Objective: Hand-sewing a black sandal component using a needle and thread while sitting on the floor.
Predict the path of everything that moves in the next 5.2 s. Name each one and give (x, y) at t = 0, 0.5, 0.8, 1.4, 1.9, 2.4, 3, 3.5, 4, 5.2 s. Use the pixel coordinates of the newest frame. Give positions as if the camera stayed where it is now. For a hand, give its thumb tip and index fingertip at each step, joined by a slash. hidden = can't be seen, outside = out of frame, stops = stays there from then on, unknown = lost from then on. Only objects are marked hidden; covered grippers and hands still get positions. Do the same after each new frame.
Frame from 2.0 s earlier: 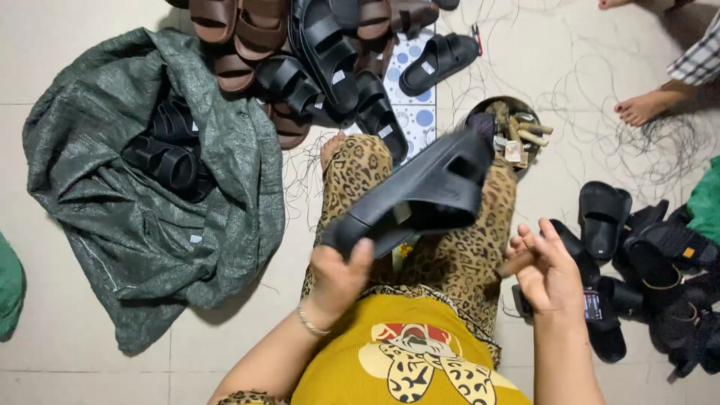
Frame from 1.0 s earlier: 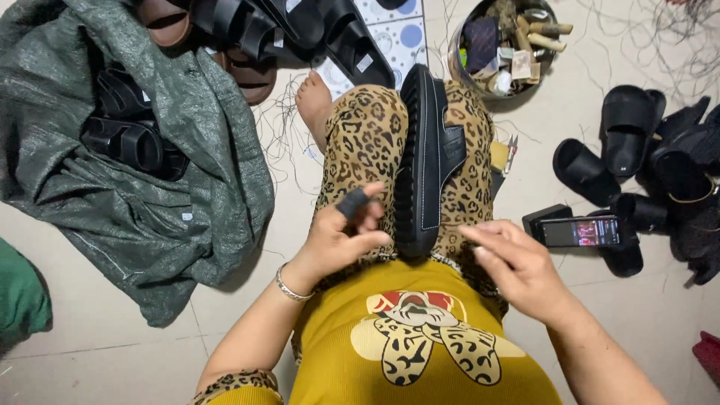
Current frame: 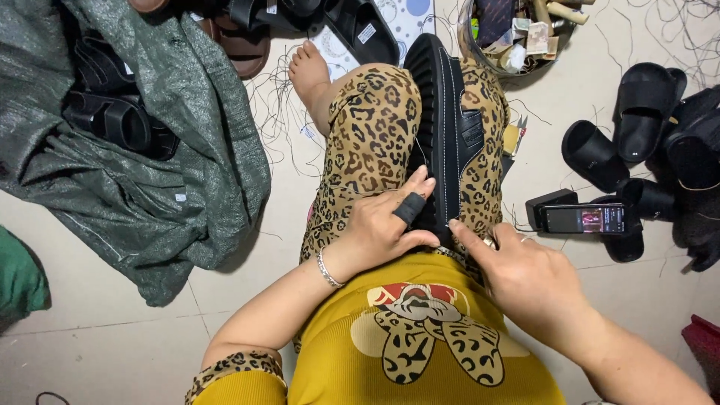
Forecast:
wooden-handled sewing awl: (486, 241) (436, 225) (449, 256) (473, 281) (456, 236) (529, 253) hidden hidden hidden (443, 214)
thin sewing thread: hidden hidden hidden (420, 264) (469, 252) (505, 244) (424, 218) (412, 213) hidden hidden
left hand: (444, 244)/(431, 182) (437, 243)/(424, 178) (428, 315)/(439, 302) (371, 288)/(375, 290) (391, 217)/(388, 229) (403, 233)/(388, 245) (290, 155)/(289, 168) (181, 109)/(204, 114) outside/(1, 208) (428, 241)/(426, 167)
right hand: (485, 263)/(459, 227) (441, 228)/(446, 224) (441, 267)/(431, 221) (584, 226)/(559, 219) (452, 234)/(455, 203) (539, 258)/(520, 242) (629, 285)/(642, 305) outside (517, 242)/(503, 211) (451, 234)/(437, 216)

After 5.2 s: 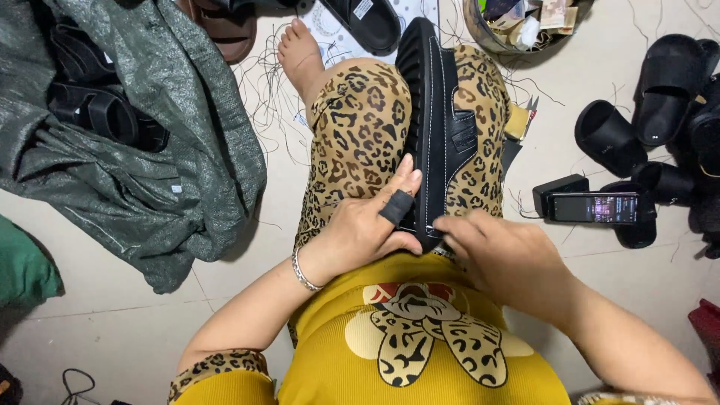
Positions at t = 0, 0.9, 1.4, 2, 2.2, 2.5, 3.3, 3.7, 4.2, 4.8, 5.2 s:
black sandal with white stitching: (434, 135) (435, 152) (435, 152) (435, 152) (435, 152) (435, 152) (436, 145) (433, 149) stops
wooden-handled sewing awl: (436, 231) (452, 240) (452, 244) (449, 244) (470, 253) (515, 272) (526, 296) (502, 287) (511, 270) (520, 251) hidden
thin sewing thread: hidden hidden (396, 235) (417, 233) (426, 237) (444, 246) (438, 242) (440, 243) (443, 247) (448, 252) (362, 205)
left hand: (422, 250)/(420, 174) (395, 288)/(412, 265) (369, 248)/(372, 206) (407, 249)/(415, 223) (408, 237)/(415, 218) (399, 232)/(396, 221) (441, 263)/(417, 181) (440, 267)/(416, 183) (438, 265)/(414, 184) (372, 231)/(405, 226) (261, 120)/(293, 145)
right hand: (447, 244)/(433, 225) (443, 244)/(442, 220) (442, 244)/(440, 217) (448, 244)/(445, 223) (513, 259)/(487, 229) (491, 273)/(482, 277) (491, 273)/(484, 275) (467, 265)/(463, 263) (451, 244)/(448, 236) (469, 234)/(471, 201) (488, 281)/(482, 292)

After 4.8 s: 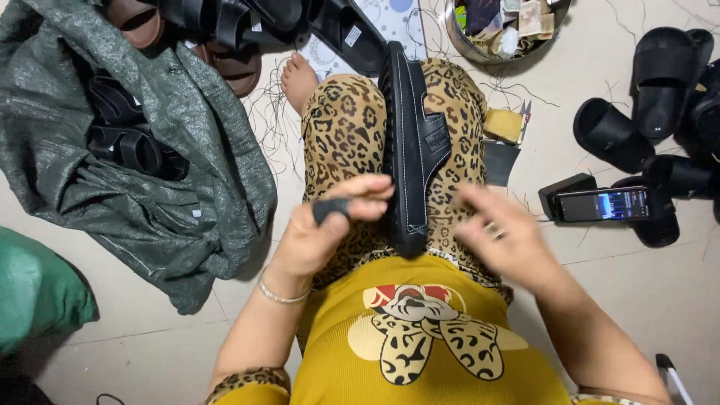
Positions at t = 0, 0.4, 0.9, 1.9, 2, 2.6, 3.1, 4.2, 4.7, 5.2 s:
wooden-handled sewing awl: (494, 231) hidden hidden (433, 217) (433, 215) (497, 222) (495, 228) outside (471, 238) (533, 186)
thin sewing thread: (416, 230) (347, 202) (380, 210) (393, 220) (389, 211) (394, 215) (398, 210) (382, 206) (419, 222) hidden
left hand: (346, 215)/(376, 209) (254, 132)/(281, 150) (312, 166)/(292, 145) (389, 240)/(387, 209) (354, 252)/(372, 239) (372, 206)/(372, 183) (366, 207)/(364, 182) (254, 182)/(252, 168) (401, 253)/(398, 206) (359, 255)/(366, 256)
right hand: (455, 225)/(452, 193) (456, 255)/(457, 269) (489, 208)/(471, 183) (425, 223)/(416, 199) (426, 225)/(418, 198) (488, 231)/(474, 223) (462, 234)/(458, 241) outside (451, 234)/(439, 221) (523, 148)/(528, 140)

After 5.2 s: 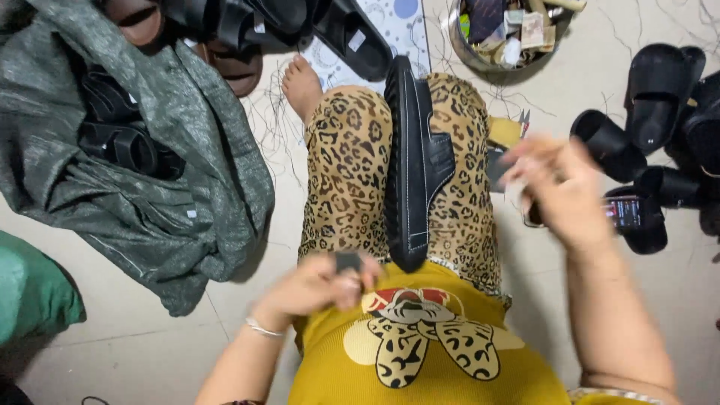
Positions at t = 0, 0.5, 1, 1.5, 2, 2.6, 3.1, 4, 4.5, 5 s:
wooden-handled sewing awl: (533, 205) (452, 229) (414, 225) (437, 228) (487, 259) (680, 162) (465, 247) (454, 224) (410, 219) (423, 224)
thin sewing thread: hidden hidden hidden hidden (423, 241) (392, 218) (422, 241) hidden hidden hidden
left hand: (359, 269)/(366, 270) (405, 264)/(393, 178) (412, 254)/(388, 179) (393, 234)/(402, 219) (356, 215)/(357, 190) (248, 189)/(247, 170) (401, 269)/(398, 226) (401, 253)/(391, 175) (412, 249)/(392, 169) (403, 235)/(393, 238)
right hand: (524, 167)/(530, 158) (451, 252)/(426, 227) (416, 231)/(411, 217) (443, 237)/(432, 211) (452, 277)/(465, 287) (652, 138)/(651, 138) (449, 245)/(439, 232) (454, 246)/(429, 220) (418, 225)/(418, 211) (435, 235)/(422, 214)

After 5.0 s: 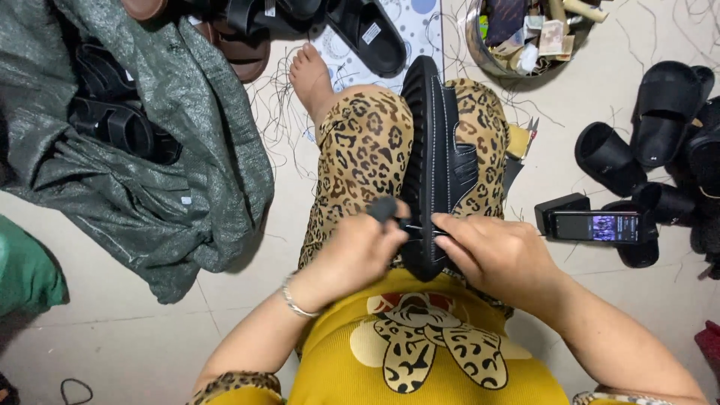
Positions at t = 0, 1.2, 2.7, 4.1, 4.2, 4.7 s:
wooden-handled sewing awl: (439, 232) (493, 231) hidden (478, 226) (476, 224) (449, 225)
thin sewing thread: hidden (416, 226) (432, 229) hidden hidden hidden
left hand: (416, 241)/(404, 243) (366, 221)/(370, 202) (379, 243)/(375, 238) (424, 257)/(420, 172) (426, 257)/(425, 172) (413, 244)/(401, 198)
right hand: (450, 244)/(438, 221) (472, 248)/(476, 229) (585, 200)/(598, 162) (469, 240)/(443, 220) (474, 241)/(446, 222) (442, 229)/(438, 206)

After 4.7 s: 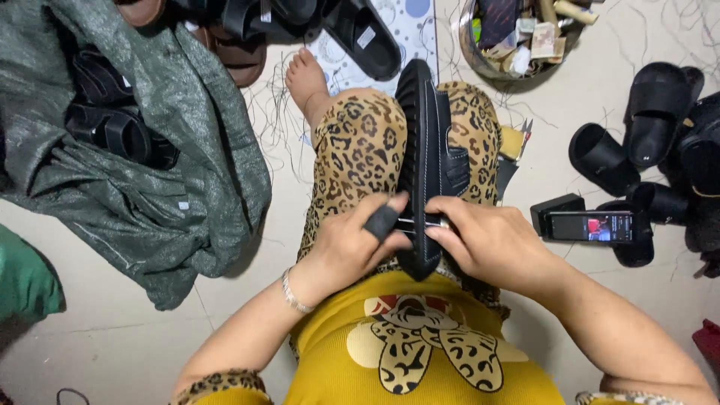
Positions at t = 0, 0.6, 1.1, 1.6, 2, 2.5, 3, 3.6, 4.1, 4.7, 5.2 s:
black sandal with white stitching: (428, 169) (429, 169) (429, 169) (429, 169) (429, 169) (429, 169) (429, 169) (422, 173) (411, 232) (411, 222) (415, 215)
wooden-handled sewing awl: (440, 224) (535, 232) (498, 250) (473, 231) (484, 239) (499, 252) (518, 245) (539, 238) (457, 277) (535, 248) (459, 277)
thin sewing thread: hidden (449, 223) (406, 218) (430, 218) (407, 216) (434, 226) (443, 239) hidden hidden hidden hidden
left hand: (405, 244)/(393, 198) (387, 215)/(391, 193) (384, 218)/(387, 190) (383, 221)/(388, 205) (248, 184)/(251, 177) (404, 254)/(414, 223) (401, 253)/(385, 268) (445, 246)/(397, 171) (416, 313)/(393, 232) (352, 264)/(360, 241) (403, 302)/(401, 216)
right hand: (433, 228)/(429, 205) (526, 248)/(509, 210) (465, 277)/(465, 247) (474, 236)/(461, 220) (654, 164)/(655, 164) (470, 246)/(455, 236) (510, 171)/(508, 211) (528, 219)/(523, 201) (444, 270)/(436, 234) (518, 246)/(538, 199) (448, 297)/(426, 277)

